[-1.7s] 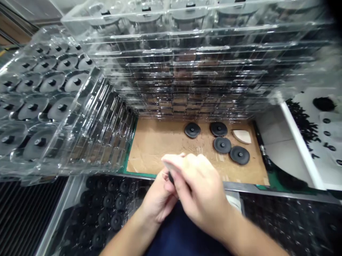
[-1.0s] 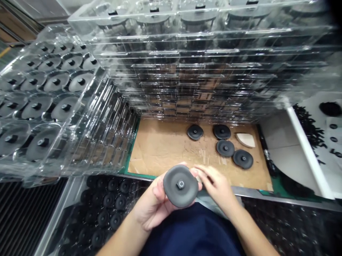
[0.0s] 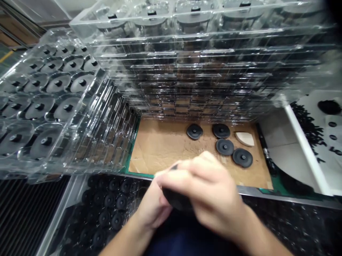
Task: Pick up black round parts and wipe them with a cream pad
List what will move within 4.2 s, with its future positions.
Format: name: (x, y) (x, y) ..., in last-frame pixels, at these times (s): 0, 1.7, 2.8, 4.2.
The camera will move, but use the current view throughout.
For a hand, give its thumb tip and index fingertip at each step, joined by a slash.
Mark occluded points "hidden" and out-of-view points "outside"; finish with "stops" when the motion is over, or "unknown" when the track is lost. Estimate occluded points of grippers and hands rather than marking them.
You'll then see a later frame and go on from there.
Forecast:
black round part: hidden hidden (178, 187) (195, 237)
right hand: (184, 179)/(166, 184) (182, 169)/(167, 174) (200, 179)/(194, 173) (207, 255)/(210, 248)

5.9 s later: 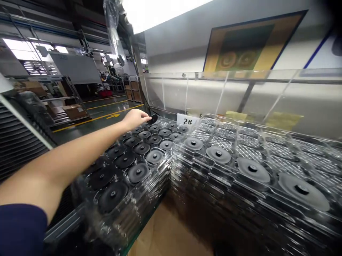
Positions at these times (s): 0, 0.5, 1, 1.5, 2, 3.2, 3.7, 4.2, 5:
left hand: (152, 119)/(150, 119) (159, 118)/(157, 117) outside outside outside outside outside unknown

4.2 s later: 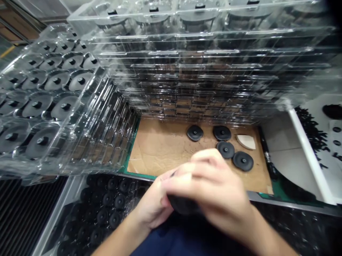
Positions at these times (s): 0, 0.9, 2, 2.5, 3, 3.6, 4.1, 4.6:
black round part: (182, 188) (173, 178) (178, 207) (176, 186) (174, 206) (171, 183) (177, 171) (170, 190)
cream wedge-shaped pad: (186, 173) (188, 165) hidden (199, 164) (200, 166) (200, 169) (203, 169) (207, 170)
right hand: (188, 179)/(171, 182) (188, 173)/(183, 160) (181, 190)/(162, 195) (198, 168)/(191, 160) (173, 194)/(152, 198) (201, 170)/(195, 162) (175, 192)/(161, 178) (208, 167)/(202, 159)

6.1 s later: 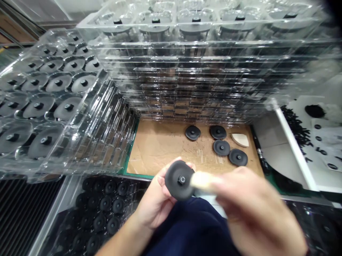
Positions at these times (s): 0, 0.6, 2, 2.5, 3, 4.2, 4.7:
black round part: (180, 180) (177, 172) (170, 177) (175, 183) hidden (170, 179) (165, 186)
cream wedge-shaped pad: (203, 182) (205, 169) (190, 160) hidden hidden hidden (177, 149)
left hand: (180, 189)/(183, 162) (172, 179)/(174, 155) (160, 178)/(175, 160) (171, 185)/(184, 167) unknown
right hand: (208, 184)/(196, 172) (204, 169)/(200, 161) (193, 160)/(185, 158) (176, 173)/(160, 175) (171, 168)/(157, 175) (186, 174)/(171, 173) (179, 152)/(170, 151)

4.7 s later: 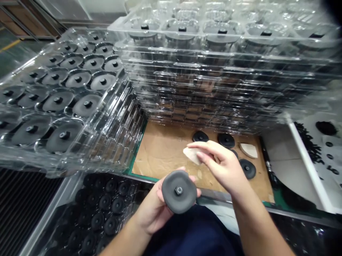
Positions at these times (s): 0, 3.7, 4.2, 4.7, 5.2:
black round part: hidden (323, 172) (202, 203) (154, 168) (153, 161)
cream wedge-shaped pad: (192, 154) (184, 160) (184, 160) (181, 162) (179, 172)
left hand: (174, 190)/(187, 171) (241, 174)/(237, 168) (194, 220)/(206, 179) (144, 171)/(153, 157) (143, 162)/(152, 151)
right hand: (193, 157)/(182, 155) outside/(312, 183) (202, 183)/(195, 212) (182, 165)/(183, 158) (178, 172)/(175, 167)

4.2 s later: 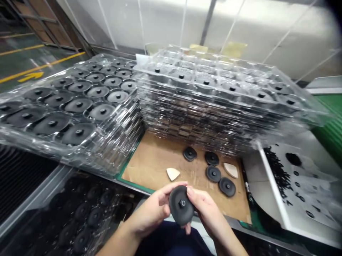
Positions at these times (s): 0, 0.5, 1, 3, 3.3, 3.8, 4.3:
black round part: (182, 205) (146, 173) (146, 167) (169, 189) (169, 178) (170, 174) (173, 174)
cream wedge-shaped pad: (173, 174) (170, 173) (167, 182) hidden (184, 183) (185, 182) (191, 178)
left hand: (172, 212)/(188, 186) (137, 174)/(146, 164) (137, 166)/(146, 159) (166, 183)/(178, 175) (158, 177)/(173, 166) (164, 175)/(172, 165) (172, 176)/(174, 167)
right hand: (184, 187)/(176, 216) (171, 176)/(172, 170) (166, 182)/(164, 178) (175, 176)/(162, 173) (185, 179)/(182, 176) (186, 184)/(184, 176) (188, 179)/(184, 172)

